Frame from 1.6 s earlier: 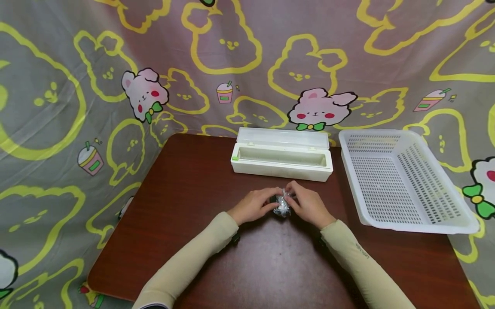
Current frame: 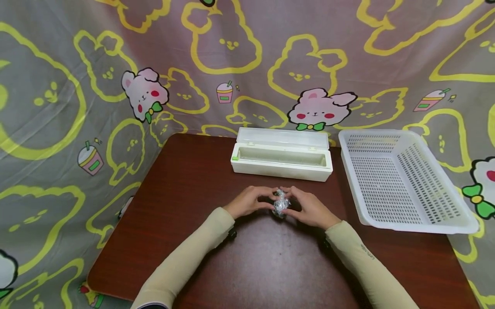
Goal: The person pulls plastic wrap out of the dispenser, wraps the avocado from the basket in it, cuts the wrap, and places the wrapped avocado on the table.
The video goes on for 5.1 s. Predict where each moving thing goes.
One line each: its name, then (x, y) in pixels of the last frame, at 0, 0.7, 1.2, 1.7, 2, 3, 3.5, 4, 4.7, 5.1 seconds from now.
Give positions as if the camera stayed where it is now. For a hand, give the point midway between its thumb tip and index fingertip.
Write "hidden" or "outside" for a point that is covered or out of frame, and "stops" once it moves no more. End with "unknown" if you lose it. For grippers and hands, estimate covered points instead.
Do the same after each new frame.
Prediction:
right hand: (282, 204) (277, 200) (276, 200) (276, 199) (276, 199) (279, 198) (277, 194) (280, 192) (297, 162) (305, 152)

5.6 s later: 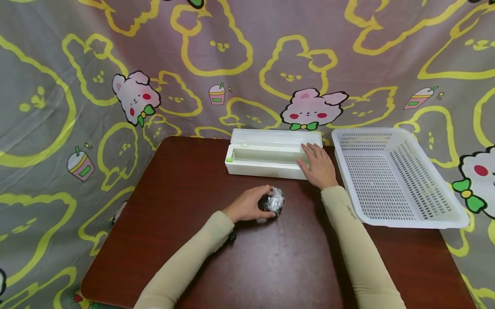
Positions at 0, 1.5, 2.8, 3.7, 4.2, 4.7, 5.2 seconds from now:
avocado in plastic wrap: (272, 202) (274, 206) (250, 180) (211, 157) (198, 156) (192, 157) (188, 156)
left hand: (275, 205) (281, 208) (257, 181) (216, 158) (202, 155) (196, 156) (192, 154)

